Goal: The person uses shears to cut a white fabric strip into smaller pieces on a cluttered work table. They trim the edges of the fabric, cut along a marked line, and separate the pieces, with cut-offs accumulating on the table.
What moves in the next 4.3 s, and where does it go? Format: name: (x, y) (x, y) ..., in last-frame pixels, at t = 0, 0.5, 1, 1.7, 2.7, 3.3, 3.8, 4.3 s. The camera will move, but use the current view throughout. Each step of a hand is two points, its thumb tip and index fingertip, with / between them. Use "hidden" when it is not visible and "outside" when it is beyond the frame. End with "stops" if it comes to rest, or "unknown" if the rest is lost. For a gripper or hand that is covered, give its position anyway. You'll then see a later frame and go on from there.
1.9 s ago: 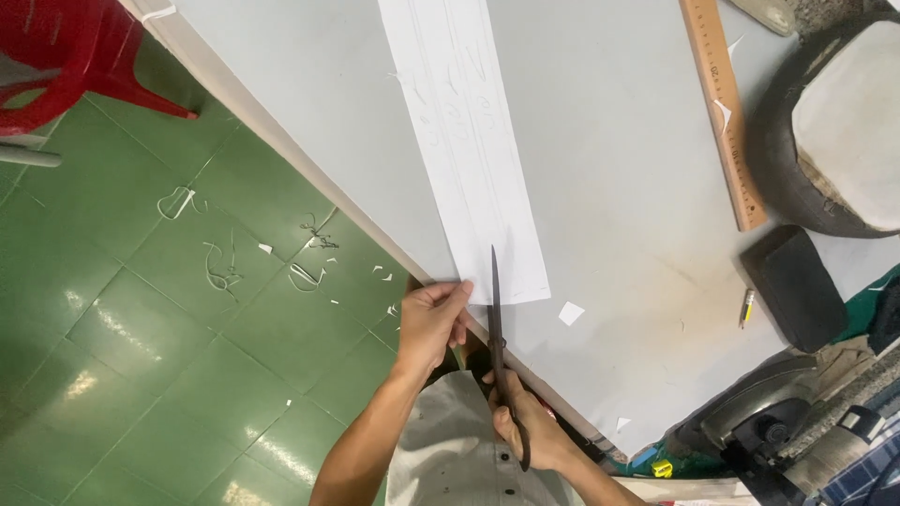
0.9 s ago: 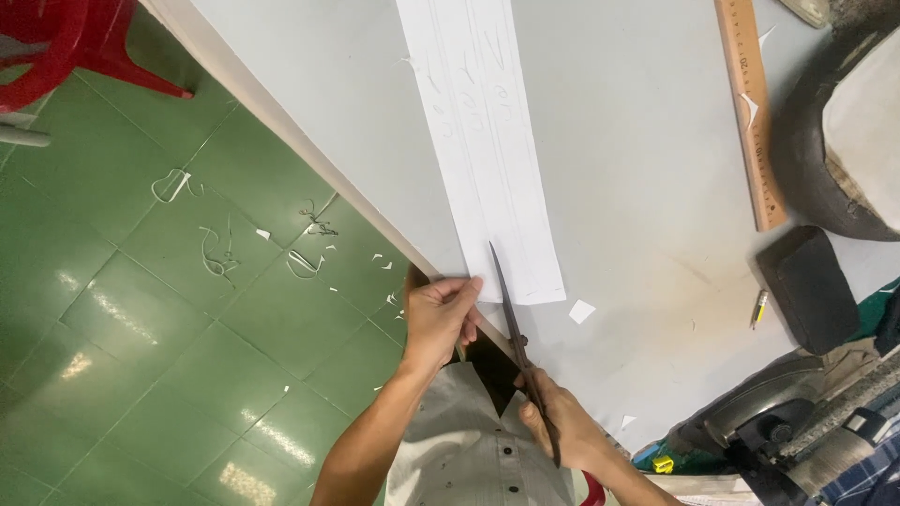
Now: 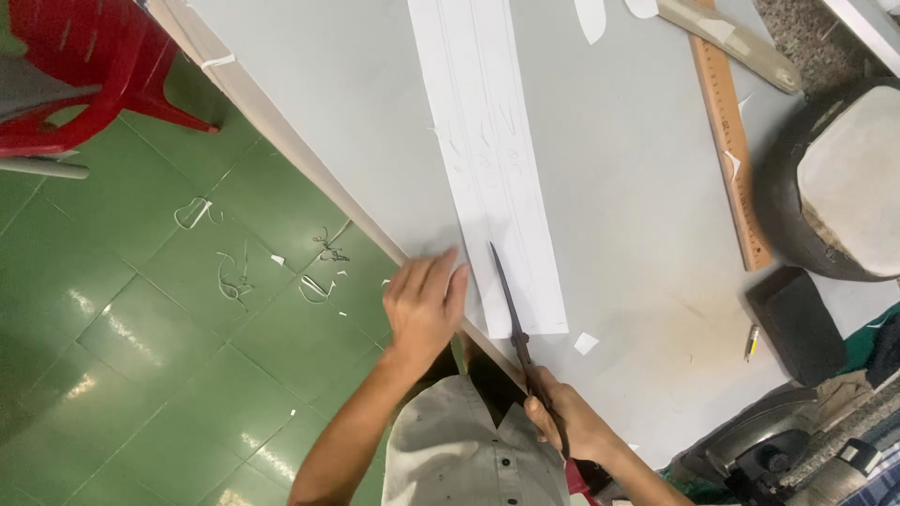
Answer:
large dark tailor's shears: (519, 337) (517, 336) (518, 338) (507, 298) (497, 269) (497, 266) (495, 259) (482, 211)
left hand: (464, 265)/(456, 252) (477, 237)/(462, 190) (477, 235)/(463, 189) (479, 239)/(463, 191) (442, 145)/(412, 93) (450, 146)/(438, 96) stops
right hand: (527, 399)/(515, 392) (521, 398)/(510, 387) (519, 395)/(515, 395) (504, 352)/(505, 357) (494, 325)/(492, 327) (495, 320)/(493, 322) (488, 308)/(494, 323) (475, 256)/(476, 269)

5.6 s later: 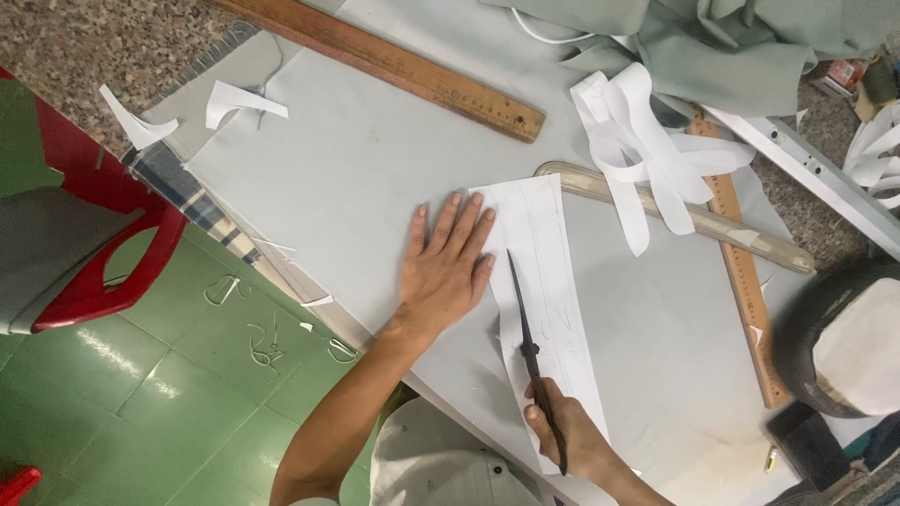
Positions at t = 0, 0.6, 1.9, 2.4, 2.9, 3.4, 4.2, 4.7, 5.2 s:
large dark tailor's shears: (529, 349) (525, 319) (529, 304) (524, 290) (545, 289) (652, 414) (587, 501) outside outside
wide white marked fabric strip: (547, 316) (547, 316) (547, 316) (547, 316) (547, 316) (534, 295) (543, 310) (541, 335) (539, 342)
narrow white fabric strip: (509, 330) (509, 330) (509, 330) (509, 330) (496, 302) (446, 266) stops
left hand: (492, 257)/(491, 209) (498, 255)/(486, 199) (499, 254)/(486, 197) (499, 256)/(486, 197) (494, 242)/(460, 163) (537, 304)/(538, 250) (524, 459)/(528, 451) (548, 458)/(549, 459) (558, 470)/(557, 455)
right hand: (530, 406)/(527, 403) (527, 380)/(519, 371) (533, 362)/(530, 362) (527, 345)/(527, 347) (543, 354)/(540, 344) (637, 480)/(620, 450) outside outside outside

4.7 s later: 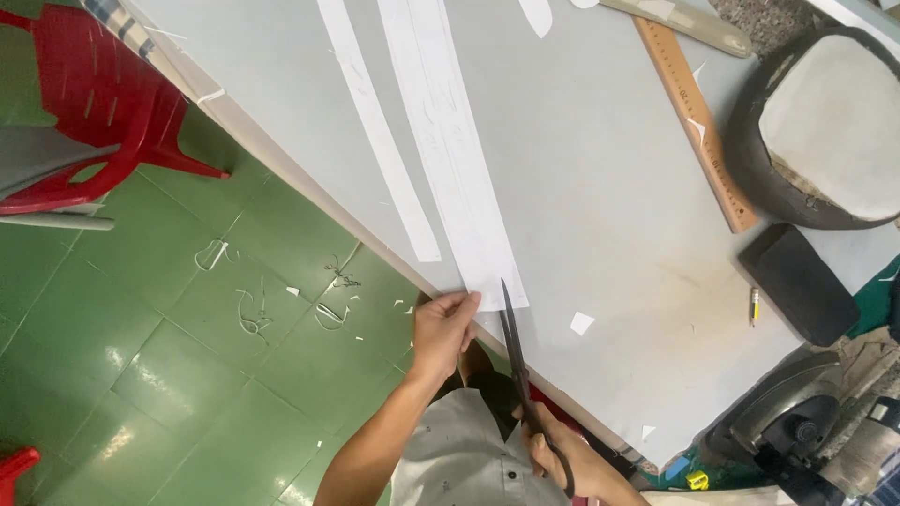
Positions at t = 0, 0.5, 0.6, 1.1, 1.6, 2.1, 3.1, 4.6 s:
large dark tailor's shears: (517, 368) (530, 381) (524, 377) (513, 357) (516, 358) (522, 358) (521, 327) (521, 332)
wide white marked fabric strip: (447, 134) (443, 139) (444, 140) (444, 147) (443, 152) (444, 155) (444, 152) (452, 164)
left hand: (477, 294)/(481, 301) (484, 299)/(489, 295) (482, 302)/(486, 297) (480, 305)/(483, 298) (480, 306)/(484, 299) (480, 308)/(486, 303) (481, 308)/(486, 304) (483, 249)/(474, 203)
right hand: (532, 434)/(511, 417) (537, 442)/(522, 425) (531, 440)/(513, 424) (510, 415)/(495, 401) (516, 416)/(505, 407) (521, 413)/(516, 407) (525, 384)/(526, 383) (524, 386)/(512, 388)

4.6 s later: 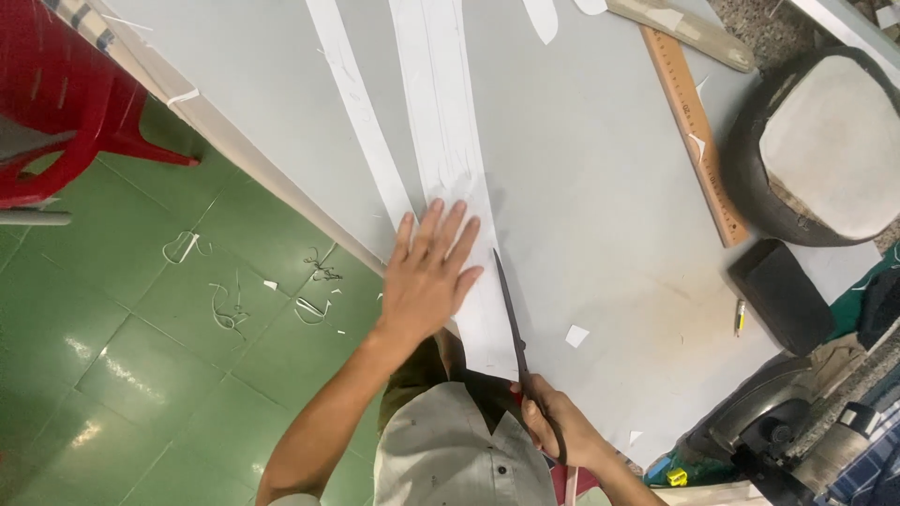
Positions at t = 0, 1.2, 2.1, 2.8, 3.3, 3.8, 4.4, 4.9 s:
large dark tailor's shears: (519, 344) (510, 308) (498, 262) (488, 230) (488, 226) (487, 214) (483, 180) (480, 158)
wide white marked fabric strip: (453, 176) (453, 176) (453, 176) (455, 203) stops
left hand: (483, 265)/(476, 218) (471, 249)/(461, 198) (471, 247)/(456, 195) (452, 152)/(443, 98) (449, 89)/(451, 34) (449, 80)/(447, 22) stops
right hand: (523, 403)/(508, 399) (499, 362)/(502, 360) (488, 312)/(488, 321) (481, 279)/(480, 300) (476, 274)/(476, 286) (482, 262)/(485, 282) (466, 222)/(475, 249) (466, 195)/(474, 230)

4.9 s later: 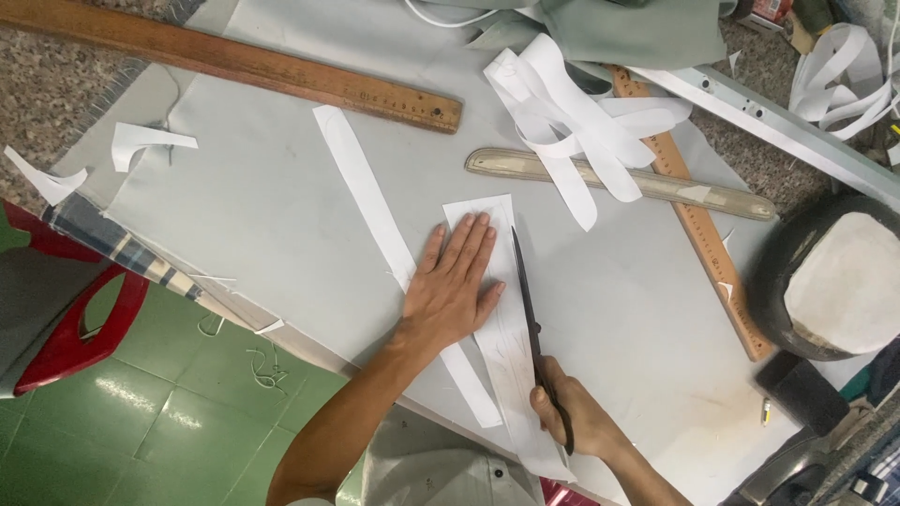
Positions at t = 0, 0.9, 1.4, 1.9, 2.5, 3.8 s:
large dark tailor's shears: (533, 329) (531, 302) (533, 300) (596, 334) (603, 455) (555, 473)
wide white marked fabric strip: (505, 337) (505, 337) (505, 337) (471, 270) (477, 282) (496, 319)
thin white fabric trimming: hidden hidden (522, 256) (522, 256) (274, 437) (363, 450)
left hand: (503, 283)/(494, 226) (504, 283)/(493, 226) (504, 285)/(493, 226) (515, 255)/(487, 226) (236, 459)/(201, 482) (526, 433)/(532, 436)
right hand: (533, 390)/(533, 390) (527, 356)/(531, 359) (534, 353)/(537, 360) (587, 391)/(581, 390) outside/(603, 495) outside/(545, 505)

